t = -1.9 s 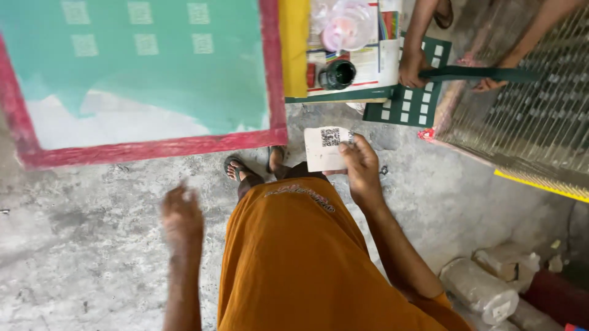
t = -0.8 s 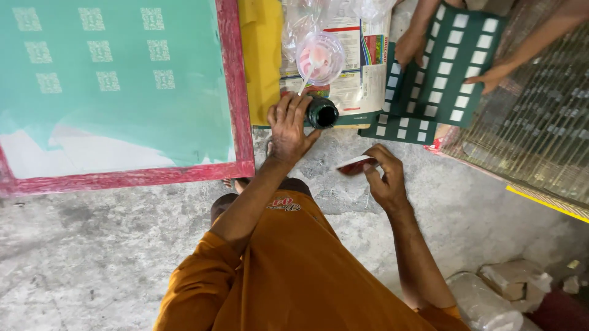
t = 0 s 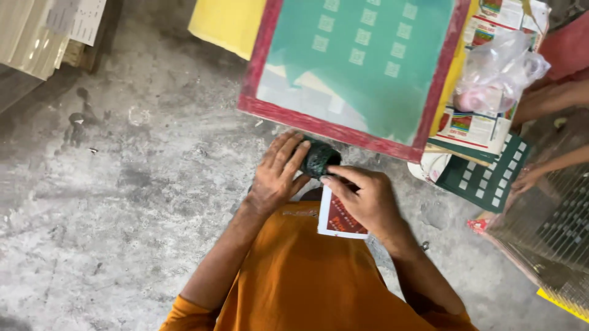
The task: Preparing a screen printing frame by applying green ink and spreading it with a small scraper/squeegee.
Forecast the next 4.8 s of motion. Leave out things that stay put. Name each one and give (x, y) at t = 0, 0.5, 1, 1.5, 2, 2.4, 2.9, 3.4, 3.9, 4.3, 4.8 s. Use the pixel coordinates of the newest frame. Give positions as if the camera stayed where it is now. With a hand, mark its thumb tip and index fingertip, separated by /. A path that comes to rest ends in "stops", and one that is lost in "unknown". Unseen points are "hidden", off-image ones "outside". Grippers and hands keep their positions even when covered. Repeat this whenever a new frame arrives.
dark green ink jar: (318, 158) (282, 106) (326, 65) (377, 87) (412, 74) (386, 39) (347, 29) (308, 45) outside outside outside
small red and white scraper card: (342, 213) (286, 172) (307, 116) (339, 177) (351, 168) (348, 169) (334, 182) (286, 119) (255, 163) (334, 160) (342, 132)
thin ink-coated stick: hidden hidden hidden (367, 138) (377, 142) (376, 141) (364, 150) (315, 80) hidden hidden hidden
left hand: (313, 173)/(309, 142) (271, 127)/(277, 99) (299, 86)/(325, 65) (343, 104)/(379, 87) (369, 91)/(406, 63) (349, 62)/(380, 25) (321, 58)/(349, 19) (292, 84)/(321, 47) (249, 29)/outside (257, 30)/outside (256, 34)/outside
right hand: (328, 179)/(332, 167) (287, 144)/(293, 134) (310, 109)/(328, 99) (368, 161)/(368, 160) (377, 164)/(376, 163) (367, 167)/(372, 165) (352, 174)/(358, 167) (316, 96)/(330, 88) (248, 165)/(272, 156) (333, 159)/(346, 157) (345, 141)/(354, 136)

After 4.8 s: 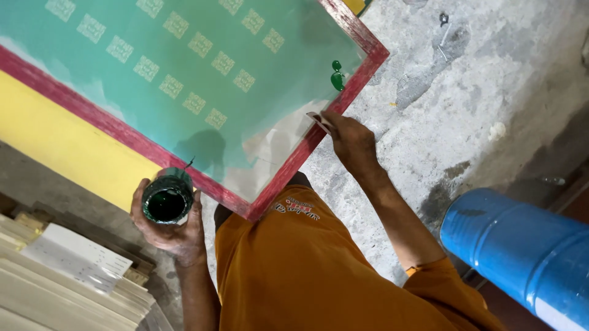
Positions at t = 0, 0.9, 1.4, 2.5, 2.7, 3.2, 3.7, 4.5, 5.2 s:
dark green ink jar: (168, 197) (101, 204) (88, 213) (93, 216) (85, 216) (107, 212) (139, 213) (121, 211) (164, 197)
small red and white scraper card: (321, 121) (297, 139) (248, 202) (270, 172) (252, 207) (241, 208) (346, 75) (274, 180) (257, 202)
left hand: (200, 191)/(138, 196) (137, 202)/(70, 195) (125, 210)/(54, 204) (129, 213)/(61, 206) (124, 212)/(51, 208) (137, 207)/(74, 201) (162, 208)/(111, 199) (147, 208)/(91, 200) (178, 202)/(140, 182)
right hand: (332, 123)/(332, 112) (304, 144)/(293, 134) (263, 204)/(251, 190) (284, 171)/(269, 167) (272, 204)/(255, 195) (269, 206)/(251, 194) (344, 74)/(344, 67) (284, 191)/(269, 178) (259, 203)/(265, 186)

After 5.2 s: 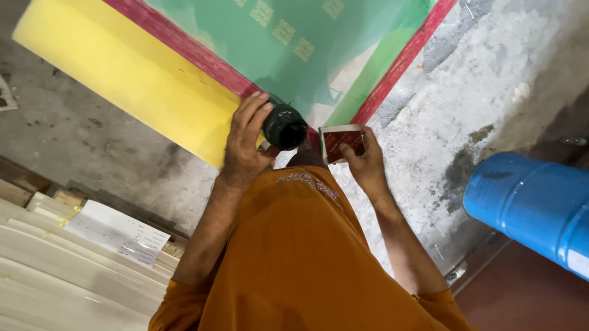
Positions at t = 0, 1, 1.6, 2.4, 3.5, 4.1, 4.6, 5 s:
dark green ink jar: (282, 125) (316, 104) outside outside (330, 109) (323, 87) (310, 88) (318, 106)
small red and white scraper card: (342, 143) (370, 106) (461, 46) (465, 41) (373, 120) (427, 97) (426, 86) (399, 102)
thin ink-coated stick: hidden (354, 109) (439, 11) (434, 19) (362, 117) (387, 78) (387, 61) (361, 110)
left hand: (287, 135)/(269, 105) (302, 120)/(318, 86) (381, 25)/outside outside (320, 128)/(329, 90) (315, 105)/(316, 66) (308, 100)/(297, 67) (312, 126)/(306, 85)
right hand: (345, 144)/(351, 126) (359, 116)/(364, 109) (470, 31)/(468, 33) (464, 39)/(465, 38) (363, 131)/(364, 123) (420, 92)/(421, 91) (420, 78)/(423, 80) (391, 116)/(396, 107)

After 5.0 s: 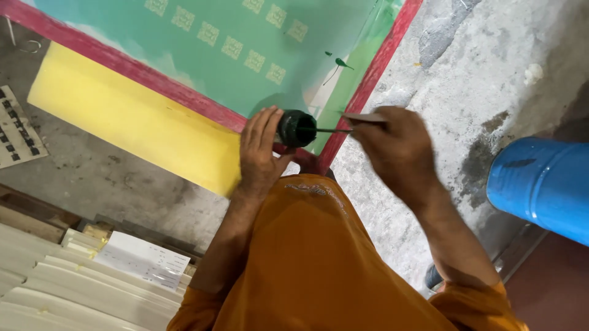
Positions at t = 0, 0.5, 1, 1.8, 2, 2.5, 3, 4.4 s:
dark green ink jar: (294, 129) (251, 168) (189, 196) (184, 193) (180, 197) (182, 192) (178, 200) (203, 168)
small red and white scraper card: (364, 119) (381, 118) (358, 51) (342, 80) (347, 50) (294, 157) (352, 54) (382, 51)
left hand: (293, 147)/(278, 112) (268, 177)/(233, 154) (213, 195)/(168, 188) (209, 192)/(161, 187) (205, 195)/(156, 191) (208, 189)/(157, 186) (204, 196)/(155, 196) (229, 164)/(183, 164)
right hand: (360, 132)/(362, 124) (376, 125)/(397, 92) (364, 55)/(359, 46) (348, 90)/(343, 82) (351, 50)/(345, 42) (310, 156)/(293, 146) (357, 58)/(344, 52) (397, 46)/(382, 39)

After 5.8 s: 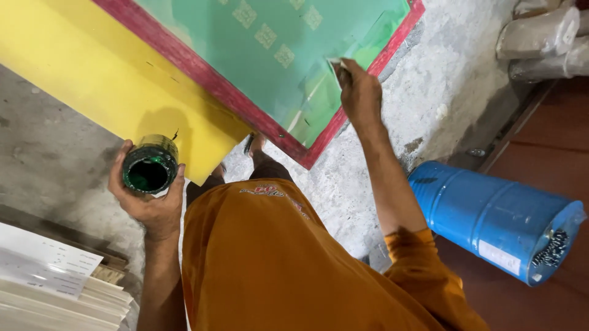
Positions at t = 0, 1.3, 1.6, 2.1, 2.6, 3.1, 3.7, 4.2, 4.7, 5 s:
dark green ink jar: (150, 165) (140, 168) (138, 169) (152, 174) (163, 175) (188, 169) (179, 163) (186, 204) (257, 226) (258, 235)
small red and white scraper card: (337, 70) (319, 121) (301, 155) (319, 124) (388, 64) (403, 9) (290, 155) (288, 124) (291, 112) (328, 143)
left hand: (182, 165)/(119, 156) (174, 167)/(109, 156) (171, 169)/(106, 160) (184, 173)/(124, 163) (193, 176)/(139, 163) (215, 170)/(166, 159) (207, 166)/(153, 151) (215, 192)/(160, 206) (273, 207)/(237, 235) (273, 215)/(240, 247)
right hand: (340, 75)/(335, 66) (318, 132)/(312, 120) (315, 158)/(304, 147) (328, 131)/(317, 121) (392, 73)/(392, 58) (404, 11)/(397, 4) (309, 163)/(291, 146) (299, 113)/(286, 118) (295, 101)/(281, 109) (321, 133)/(314, 136)

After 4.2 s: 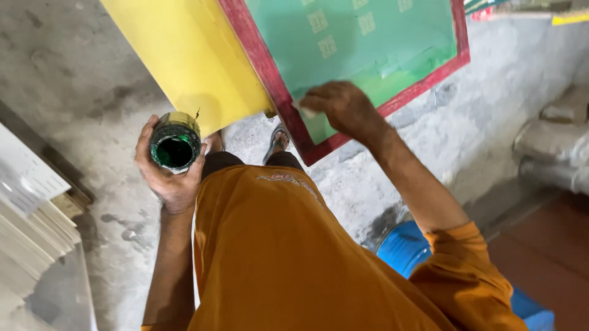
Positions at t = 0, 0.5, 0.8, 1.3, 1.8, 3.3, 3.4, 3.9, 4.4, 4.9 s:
dark green ink jar: (175, 143) (235, 196) (233, 205) (223, 170) (254, 153) (384, 137) (388, 133) (356, 166) (334, 172) (368, 138)
small red and white scraper card: (305, 109) (308, 94) (332, 140) (329, 141) (386, 96) (454, 17) (454, 17) stops
left hand: (207, 145)/(148, 131) (258, 185)/(212, 195) (255, 193)/(210, 208) (250, 170)/(203, 163) (280, 149)/(234, 147) (388, 138)/(376, 132) (391, 137)/(379, 127) (365, 161)/(342, 167) (346, 168)/(318, 169) (376, 140)/(357, 132)
right hand: (318, 103)/(304, 103) (319, 91)/(303, 92) (331, 133)/(323, 133) (341, 135)/(329, 130) (399, 92)/(388, 89) (450, 10)/outside (427, 18)/(428, 0) (367, 31)/(355, 19) (408, 55)/(400, 44) (450, 64)/(444, 46)

